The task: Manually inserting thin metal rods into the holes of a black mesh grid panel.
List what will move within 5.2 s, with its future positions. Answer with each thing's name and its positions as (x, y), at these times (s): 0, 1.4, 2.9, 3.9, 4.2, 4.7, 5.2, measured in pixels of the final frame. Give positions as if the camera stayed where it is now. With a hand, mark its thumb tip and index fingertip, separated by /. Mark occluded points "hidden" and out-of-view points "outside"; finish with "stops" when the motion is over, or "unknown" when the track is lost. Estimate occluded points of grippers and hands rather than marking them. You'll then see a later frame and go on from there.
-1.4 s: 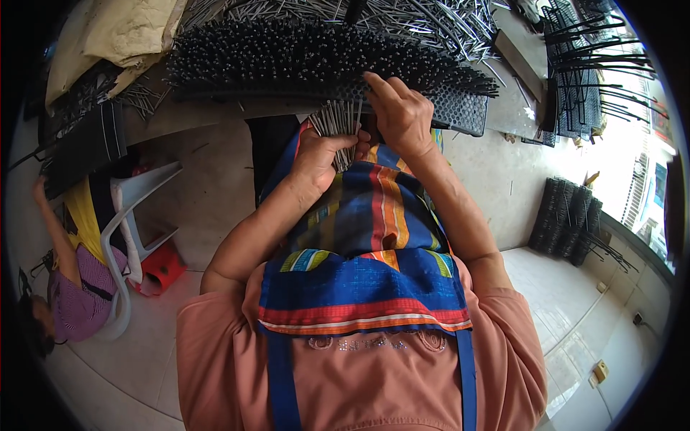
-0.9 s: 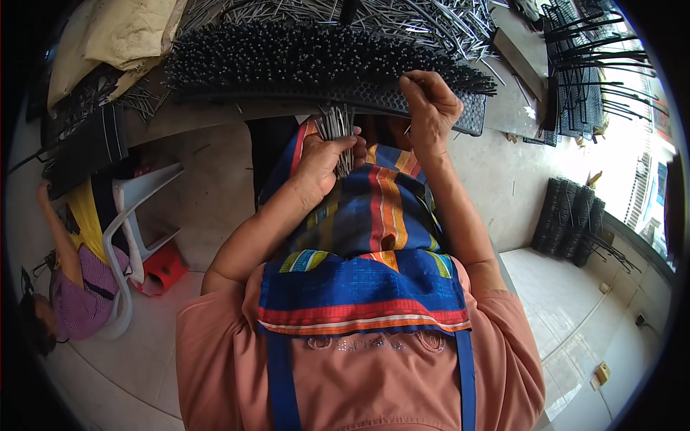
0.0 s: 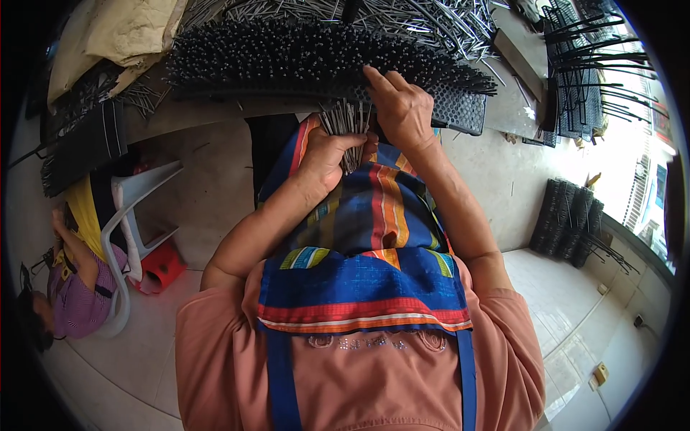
bundle of thin metal rods: (347, 129) (356, 144) (350, 131) (360, 142) (359, 131) (369, 133) (362, 146)
left hand: (365, 137)/(365, 121) (369, 154)/(375, 142) (367, 141)/(369, 126) (374, 153)/(379, 149) (377, 141)/(376, 132) (388, 142)/(391, 128) (374, 157)/(380, 148)
right hand: (376, 87)/(375, 75) (403, 85)/(408, 81) (399, 87)/(399, 81) (420, 90)/(423, 84) (413, 92)/(416, 86) (389, 123)/(390, 124) (430, 93)/(434, 91)

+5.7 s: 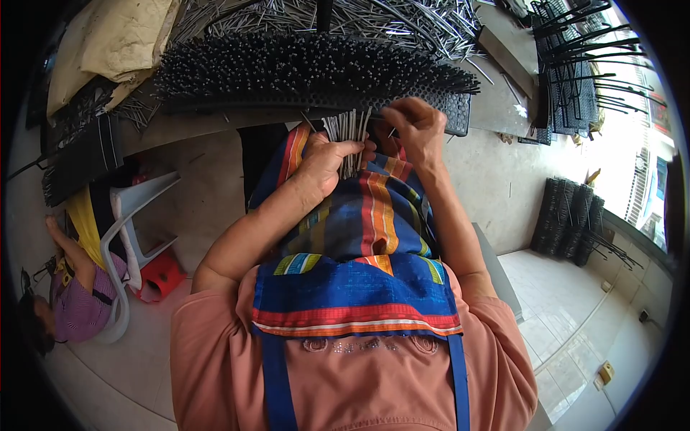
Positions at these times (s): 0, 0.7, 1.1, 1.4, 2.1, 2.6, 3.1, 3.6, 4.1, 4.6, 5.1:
bundle of thin metal rods: (347, 136) (341, 153) (343, 147) (343, 145) (343, 141) (316, 147) (310, 149) (312, 145) (307, 139) (310, 147) (317, 151)
left hand: (361, 144)/(364, 132) (353, 163)/(361, 155) (355, 156)/(361, 148) (358, 155)/(361, 149) (357, 153)/(361, 140) (331, 151)/(333, 140) (323, 155)/(325, 141) (325, 152)/(325, 137) (320, 144)/(321, 132) (326, 149)/(330, 138) (327, 163)/(333, 149)
right hand: (390, 110)/(392, 109) (426, 93)/(426, 92) (429, 93)/(425, 91) (429, 93)/(425, 90) (410, 103)/(413, 98) (367, 108)/(365, 108) (344, 101)/(341, 94) (334, 85)/(332, 76) (336, 84)/(336, 79) (347, 109)/(347, 110) (356, 87)/(357, 83)

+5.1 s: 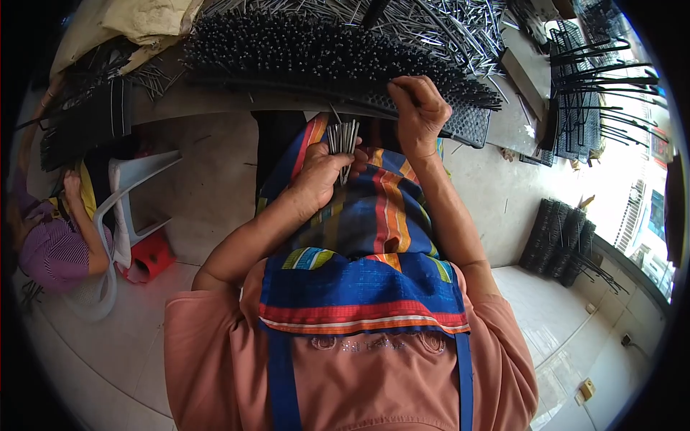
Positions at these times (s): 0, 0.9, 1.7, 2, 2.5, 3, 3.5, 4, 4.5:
bundle of thin metal rods: (343, 144) (345, 133) (349, 136) (352, 137) (357, 134) (360, 129) (369, 140) (360, 147) (358, 142)
left hand: (352, 157)/(359, 144) (359, 139)/(361, 128) (361, 142)/(366, 133) (364, 145)/(369, 136) (369, 142)/(373, 131) (372, 138)/(374, 126) (383, 146)/(389, 134) (368, 155)/(376, 150) (371, 152)/(374, 141)
right hand: (394, 87)/(396, 84) (383, 85)/(381, 71) (418, 95)/(417, 92) (411, 92)/(412, 86) (396, 91)/(397, 84) (395, 89)/(395, 80) (390, 132)/(390, 132) (417, 99)/(422, 95) (415, 98)/(419, 93)

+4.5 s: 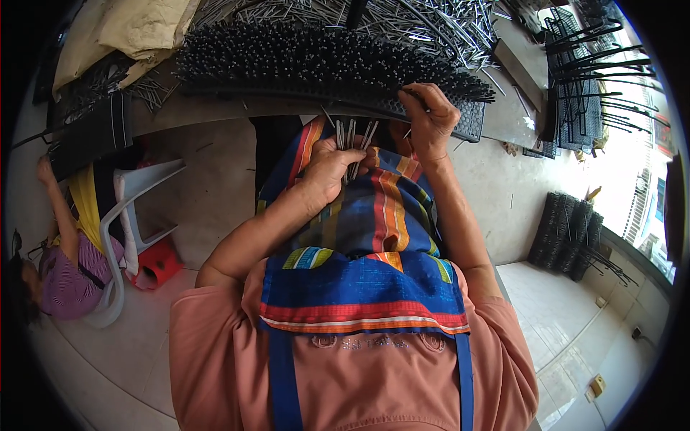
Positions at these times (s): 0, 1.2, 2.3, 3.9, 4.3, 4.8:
bundle of thin metal rods: (350, 142) (329, 140) (338, 141) (345, 140) (342, 142) (348, 138)
left hand: (364, 151)/(366, 140) (337, 139)/(341, 128) (350, 138)/(359, 131) (358, 139)/(366, 133) (349, 141)/(359, 132) (356, 138)/(366, 130)
right hand: (403, 95)/(407, 89) (368, 85)/(369, 80) (364, 109)/(365, 112) (365, 114)/(365, 116) (392, 89)/(394, 86) (380, 98)/(381, 91)

